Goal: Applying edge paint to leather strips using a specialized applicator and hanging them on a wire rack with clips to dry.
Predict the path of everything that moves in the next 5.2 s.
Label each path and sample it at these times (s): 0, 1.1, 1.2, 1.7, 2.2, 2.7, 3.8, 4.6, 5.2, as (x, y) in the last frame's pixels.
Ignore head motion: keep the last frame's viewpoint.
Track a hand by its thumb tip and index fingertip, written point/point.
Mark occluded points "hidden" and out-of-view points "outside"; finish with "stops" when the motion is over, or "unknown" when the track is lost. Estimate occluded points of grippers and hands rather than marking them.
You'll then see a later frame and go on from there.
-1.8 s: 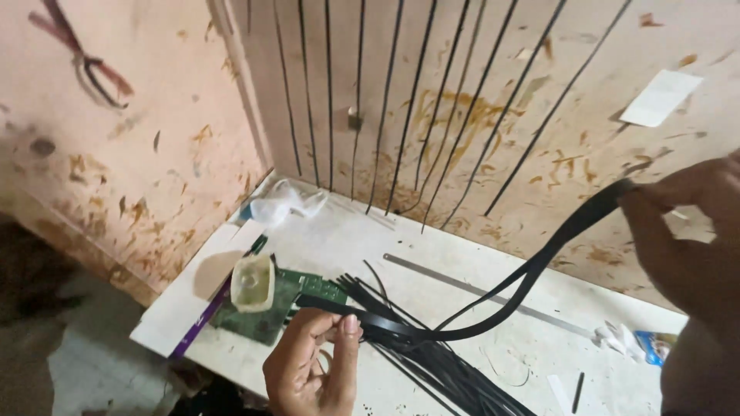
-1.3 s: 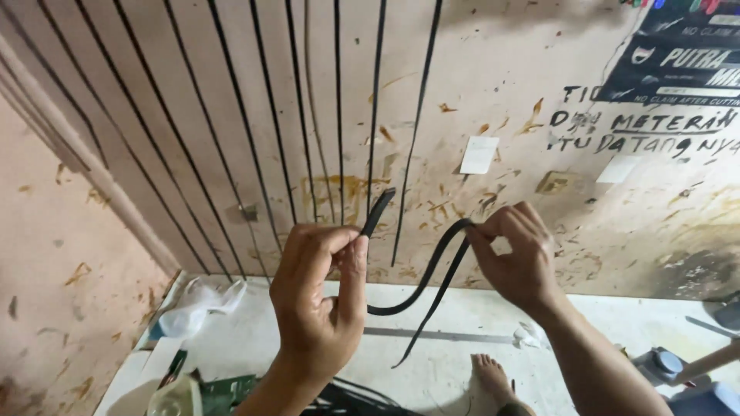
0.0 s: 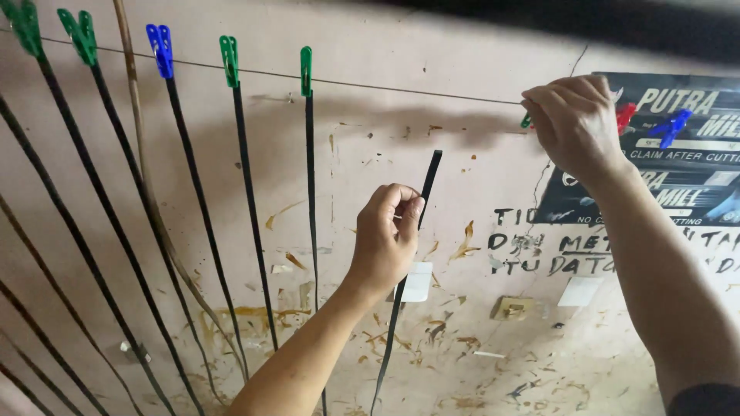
long black leather strip: (398, 298) (394, 295) (393, 291) (380, 284) (376, 269) (367, 261) (369, 263) (361, 284) (356, 273)
green plastic clothespin: (527, 118) (451, 110) (432, 106) (417, 100) (388, 75) (380, 89) (380, 87) (374, 86) (371, 106)
left hand: (418, 202)/(418, 208) (407, 200)/(407, 206) (406, 198)/(405, 205) (392, 192)/(391, 202) (381, 173)/(382, 183) (373, 158)/(371, 174) (374, 155)/(376, 165) (374, 203)/(382, 197) (389, 314)/(398, 295)
right hand: (525, 100)/(529, 97) (466, 84)/(452, 76) (452, 87)/(450, 77) (413, 123)/(415, 77) (384, 72)/(388, 55) (380, 65)/(381, 78) (373, 66)/(369, 66) (382, 67)/(376, 65) (415, 194)/(401, 188)

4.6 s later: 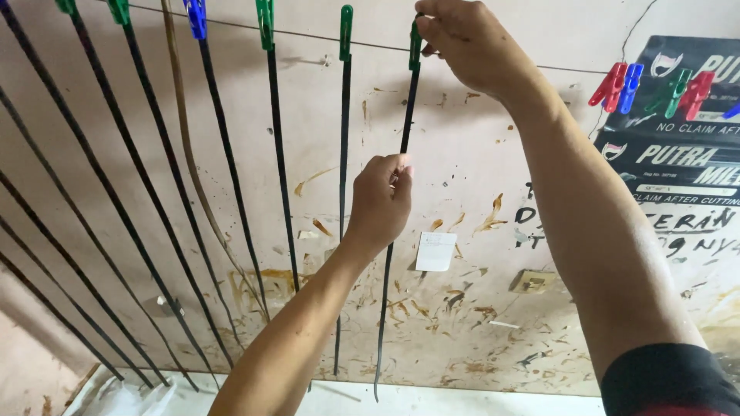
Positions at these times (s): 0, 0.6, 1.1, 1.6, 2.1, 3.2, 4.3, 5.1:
long black leather strip: (390, 248) (393, 211) (393, 219) outside stops
green plastic clothespin: (415, 44) (414, 65) hidden hidden hidden hidden hidden hidden
left hand: (407, 168)/(413, 163) (422, 276)/(430, 259) (412, 350)/(424, 337) outside outside outside outside outside
right hand: (423, 23)/(416, 21) (453, 159)/(439, 153) (437, 267)/(425, 263) outside outside outside outside outside

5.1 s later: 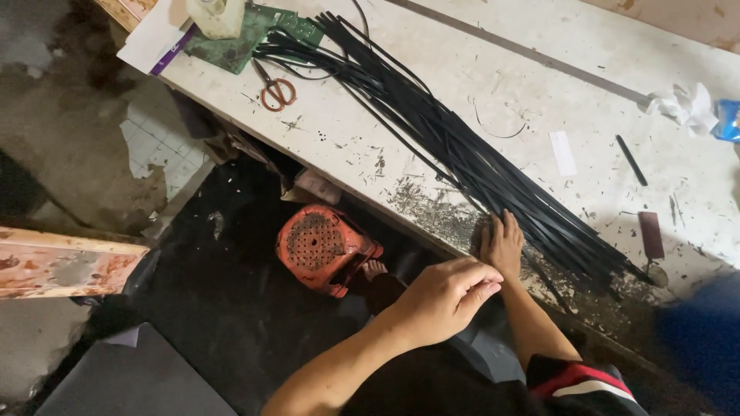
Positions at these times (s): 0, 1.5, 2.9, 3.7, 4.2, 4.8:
left hand: (495, 286)/(499, 279) (535, 274)/(541, 272) (624, 191)/(624, 189) (681, 133)/(689, 133) (689, 133)/(708, 130) (679, 140)/(696, 136)
right hand: (486, 229)/(493, 215) (486, 238)/(488, 222) (539, 168)/(543, 159) (699, 164)/(697, 159) (723, 159)/(704, 155) (680, 170)/(697, 161)

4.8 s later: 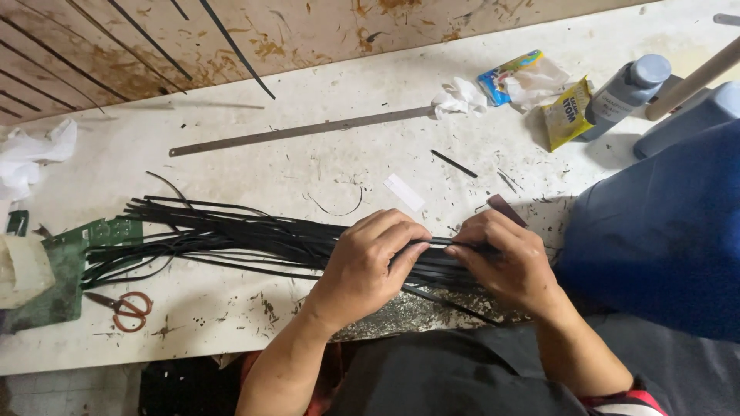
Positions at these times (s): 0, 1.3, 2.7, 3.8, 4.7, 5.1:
long black leather strip: (439, 242) (431, 246) outside outside outside outside
left hand: (424, 244)/(432, 236) (406, 249)/(408, 245) outside outside outside outside
right hand: (449, 251)/(452, 241) (461, 250)/(450, 247) outside outside outside outside

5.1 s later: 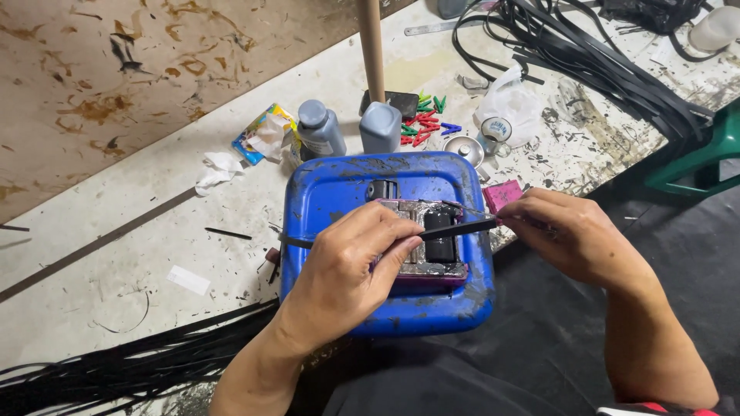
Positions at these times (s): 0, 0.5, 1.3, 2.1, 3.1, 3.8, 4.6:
right hand: (509, 225)/(502, 219) (511, 225)/(502, 219) (513, 229)/(512, 219) (525, 236)/(517, 229) (520, 239)/(511, 237) (516, 225)/(504, 217) (516, 242)/(503, 236)

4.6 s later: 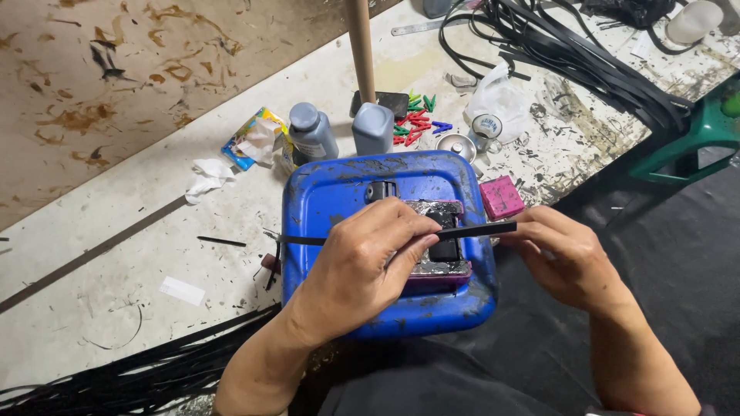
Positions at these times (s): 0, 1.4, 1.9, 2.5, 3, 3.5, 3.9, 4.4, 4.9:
long black leather strip: (444, 233) (420, 244) (407, 237) (404, 229) (403, 230) (429, 228) (311, 224) (308, 225) (303, 226)
left hand: (435, 238)/(436, 230) (407, 248)/(409, 243) (393, 240)/(394, 235) (383, 232)/(389, 225) (381, 234)/(390, 227) (403, 233)/(413, 231) (410, 235)/(413, 237) stops
right hand: (517, 238)/(505, 233) (430, 182)/(426, 168) (451, 205)/(447, 199) (448, 229)/(428, 224) (443, 232)/(435, 228) (468, 234)/(460, 231) (469, 229)/(451, 231) (473, 234)/(450, 232) (475, 237)/(452, 232)

